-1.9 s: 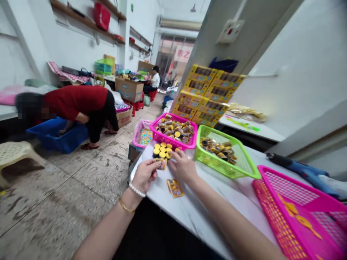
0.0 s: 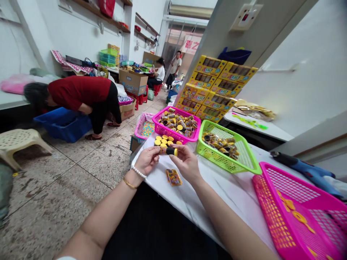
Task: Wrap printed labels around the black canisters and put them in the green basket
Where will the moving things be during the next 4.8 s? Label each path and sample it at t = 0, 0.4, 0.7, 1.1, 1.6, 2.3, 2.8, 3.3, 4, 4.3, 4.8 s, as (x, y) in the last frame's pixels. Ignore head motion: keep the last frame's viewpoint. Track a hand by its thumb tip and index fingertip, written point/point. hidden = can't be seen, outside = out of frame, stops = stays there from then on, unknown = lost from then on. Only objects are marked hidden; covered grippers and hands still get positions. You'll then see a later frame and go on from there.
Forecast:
black canister with yellow lid: (172, 151) (175, 149) (168, 157) (167, 159) (168, 154) (167, 161) (166, 158) (167, 160) (197, 138) hidden hidden
yellow printed label sleeve: (163, 151) (169, 150) (164, 156) (164, 159) (166, 154) (165, 159) (164, 157) (166, 158) (194, 136) hidden hidden
left hand: (163, 147)/(161, 150) (162, 146)/(161, 146) (168, 151)/(165, 154) (166, 150)/(165, 155) (168, 151)/(164, 155) (165, 150)/(162, 160) (166, 149)/(166, 159) (164, 148)/(166, 160) (168, 150)/(169, 155) (169, 153)/(166, 159) (167, 150)/(163, 156)
right hand: (169, 155)/(173, 149) (172, 154)/(175, 147) (169, 160)/(166, 153) (168, 159)/(166, 154) (169, 159)/(170, 152) (168, 162)/(169, 156) (169, 160)/(169, 160) (170, 159)/(170, 159) (197, 144)/(203, 137) (199, 145)/(202, 140) (178, 147)/(177, 144)

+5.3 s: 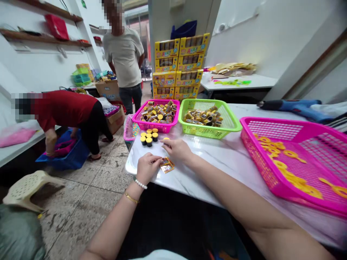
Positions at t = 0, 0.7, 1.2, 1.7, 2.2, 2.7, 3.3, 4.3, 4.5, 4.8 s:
yellow printed label sleeve: hidden hidden hidden (153, 148) (155, 147) (151, 152) (151, 157) stops
right hand: (163, 144)/(161, 143) (163, 139)/(169, 148) unknown

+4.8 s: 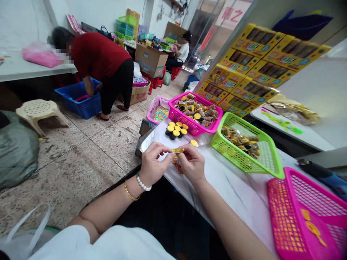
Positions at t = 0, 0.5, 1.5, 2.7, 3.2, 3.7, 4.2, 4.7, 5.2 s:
black canister with yellow lid: (194, 144) (194, 144) (194, 144) (188, 144) (187, 146) (188, 145) (184, 148) (182, 150) (171, 151)
yellow printed label sleeve: (177, 151) (175, 150) (173, 149) (174, 142) (175, 144) (173, 143) (173, 145) (173, 148) (168, 149)
left hand: (172, 152)/(172, 152) (171, 154)/(168, 154) (170, 152)/(168, 151) (173, 142)/(170, 141) (174, 145)/(170, 142) (171, 145)/(167, 143) (171, 145)/(170, 145) (171, 145)/(169, 146) (178, 151)/(175, 147)
right hand: (177, 151)/(177, 153) (176, 152)/(175, 155) (173, 151)/(173, 155) (191, 143)/(191, 142) (191, 145)/(193, 145) (194, 144)/(192, 144) (184, 151)/(190, 146) (180, 153)/(186, 149) (174, 156)/(176, 149)

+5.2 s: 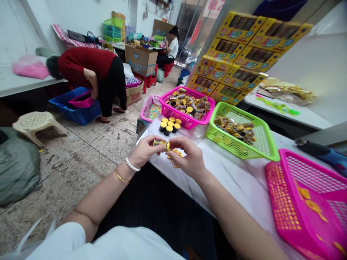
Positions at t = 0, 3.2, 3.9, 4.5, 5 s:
black canister with yellow lid: (163, 146) (153, 163) (171, 143) stops
yellow printed label sleeve: (160, 144) (151, 161) (170, 142) stops
right hand: (167, 150)/(168, 143) (164, 165)/(163, 161) (173, 144)/(174, 140) (173, 146)/(173, 141) (170, 147)/(170, 136)

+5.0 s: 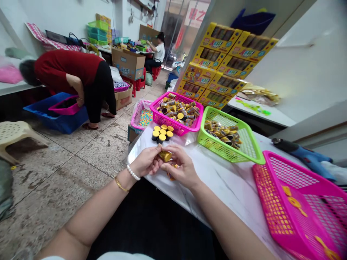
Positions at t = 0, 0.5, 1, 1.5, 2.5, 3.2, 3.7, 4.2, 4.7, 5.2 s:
black canister with yellow lid: (165, 155) (212, 125) hidden hidden hidden hidden hidden hidden hidden hidden
yellow printed label sleeve: (164, 155) (210, 124) hidden hidden hidden hidden hidden hidden hidden hidden
left hand: (164, 143)/(165, 155) (168, 151)/(165, 147) (159, 151)/(157, 154) (168, 156)/(164, 157) (164, 154)/(163, 156) (167, 156)/(164, 159) (162, 157)/(157, 157) (162, 159)/(157, 159) (162, 161)/(157, 157) (161, 162)/(159, 163)
right hand: (164, 161)/(164, 149) (207, 132)/(207, 122) (166, 154)/(165, 153) (167, 156)/(165, 155) (166, 159)/(167, 163) (173, 154)/(174, 164) (171, 156)/(171, 166) (169, 159)/(166, 163) (168, 160)/(166, 163) (167, 161)/(165, 164)

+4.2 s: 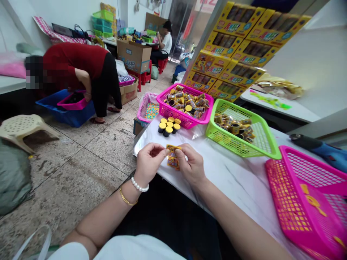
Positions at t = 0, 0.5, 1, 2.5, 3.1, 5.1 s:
black canister with yellow lid: (168, 131) (168, 131) (168, 131) (168, 131) (177, 132) (175, 134)
yellow printed label sleeve: (173, 149) (173, 151) (173, 151) (151, 147) (159, 133) (165, 133)
left hand: (169, 150)/(164, 150) (169, 152)/(164, 149) (168, 153)/(166, 154) (150, 143)/(150, 145) (157, 130)/(155, 131) (165, 132)/(161, 134)
right hand: (176, 150)/(173, 155) (175, 151)/(173, 154) (174, 152)/(172, 155) (168, 145)/(170, 142) (178, 132)/(180, 124) (173, 138)/(177, 133)

